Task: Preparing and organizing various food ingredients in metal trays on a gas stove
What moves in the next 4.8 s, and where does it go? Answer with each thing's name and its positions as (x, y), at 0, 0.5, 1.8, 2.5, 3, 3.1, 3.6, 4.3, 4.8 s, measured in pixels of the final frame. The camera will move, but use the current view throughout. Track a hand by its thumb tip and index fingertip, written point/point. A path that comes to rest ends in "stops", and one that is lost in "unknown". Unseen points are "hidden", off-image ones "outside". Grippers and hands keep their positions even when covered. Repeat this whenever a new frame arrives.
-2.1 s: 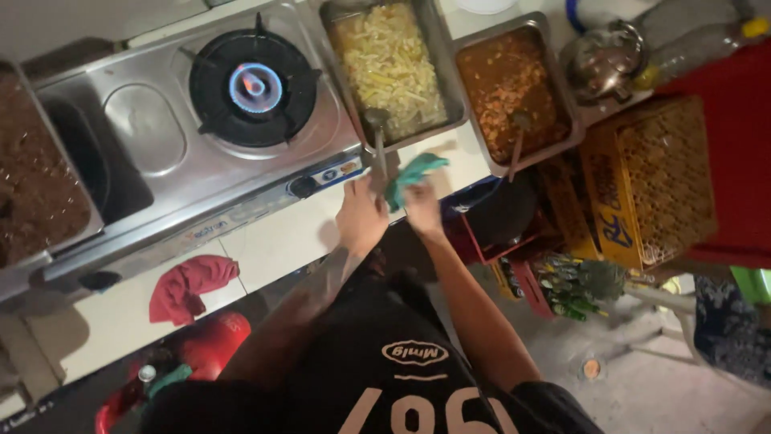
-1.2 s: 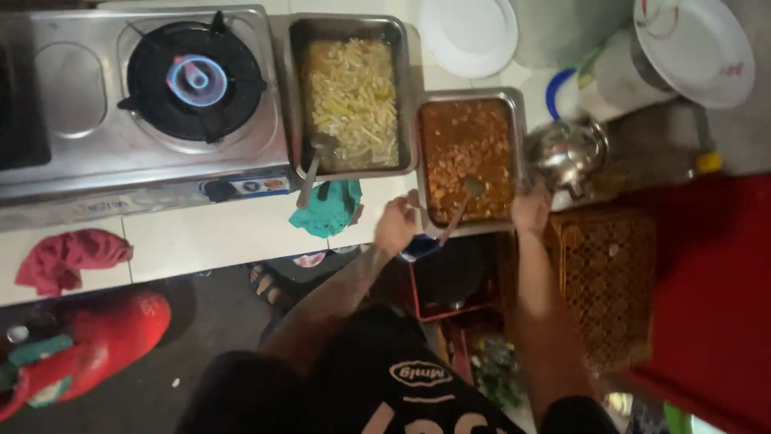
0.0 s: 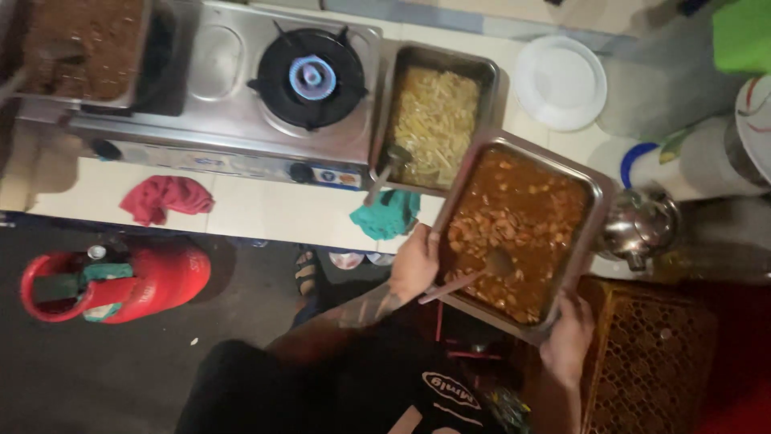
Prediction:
metal tray of orange stew: (518, 234) (351, 111) (295, 47) (296, 48) (289, 40) (288, 38) (292, 45) stops
metal serving spoon: (472, 276) (472, 276) (289, 98) (297, 84) (314, 41) (310, 45) (288, 68) (254, 102) (291, 64)
left hand: (434, 235)/(429, 244) (272, 137)/(277, 140) (260, 108)/(254, 105) (273, 95)/(283, 83) (283, 49)/(303, 27) (292, 18)/(303, 0) (213, 58)/(212, 54) (212, 116)/(216, 111) (261, 89)/(266, 70)
right hand: (566, 295)/(559, 295) (426, 160)/(434, 157) (364, 125)/(375, 113) (361, 139)/(372, 126) (352, 138)/(368, 120) (351, 136)/(366, 119) (353, 142)/(366, 121) stops

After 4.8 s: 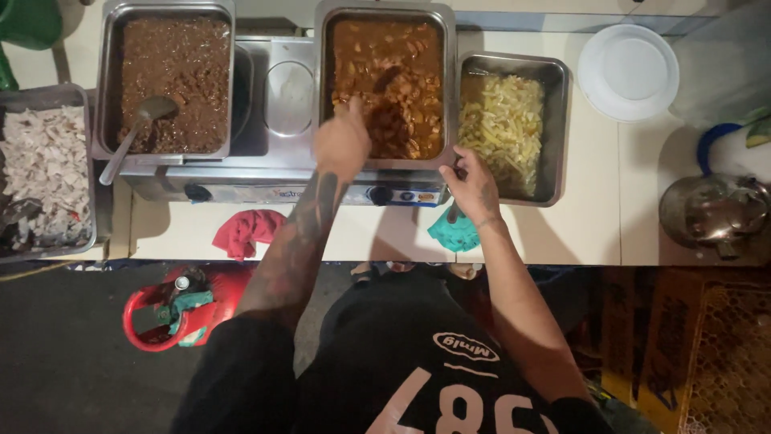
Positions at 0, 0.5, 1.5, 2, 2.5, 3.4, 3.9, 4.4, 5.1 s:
metal serving spoon: (371, 96) (386, 84) (369, 127) (373, 141) (366, 147) stops
teal cloth: (454, 230) (454, 230) (454, 230) (454, 230) (457, 224) (392, 214) stops
pink-red cloth: (247, 231) (247, 231) (247, 231) (247, 231) (247, 231) (247, 231) (242, 235) (269, 222) (273, 221)
multicolored patchwork pot holder: hidden hidden hidden hidden hidden (369, 237) (353, 229) (342, 225) (345, 229)
left hand: (353, 128)/(355, 109) (369, 108)/(373, 98) (353, 161)/(359, 149) (359, 184)/(347, 168) (396, 255)/(393, 246) (344, 233)/(345, 239) (261, 231)/(230, 223) (279, 224)/(280, 215) (278, 241)/(272, 232)
right hand: (441, 171)/(455, 151) (444, 170)/(456, 152) (441, 169)/(453, 149) (494, 215)/(495, 213) (449, 246)/(461, 226) (393, 222)/(389, 222) (356, 239)/(357, 211) (338, 223)/(342, 219) (350, 248)/(352, 227)

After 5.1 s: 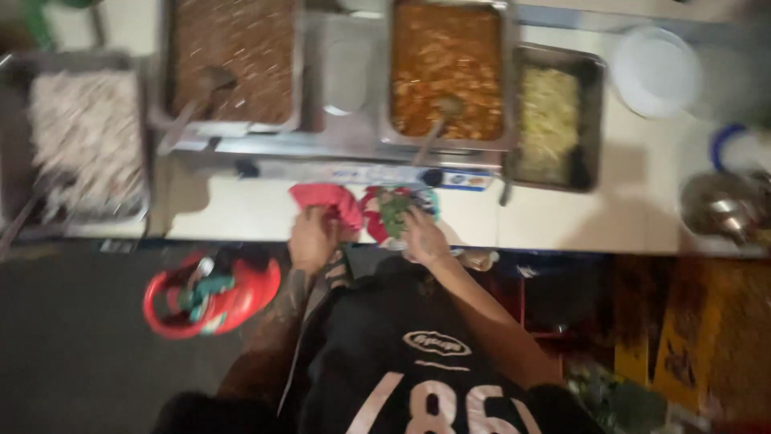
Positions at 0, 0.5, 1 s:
left hand: (334, 223)/(326, 214) (208, 245)/(211, 247) (134, 221)/(141, 223)
right hand: (399, 233)/(400, 213) (408, 217)/(410, 214) (379, 214)/(387, 204)

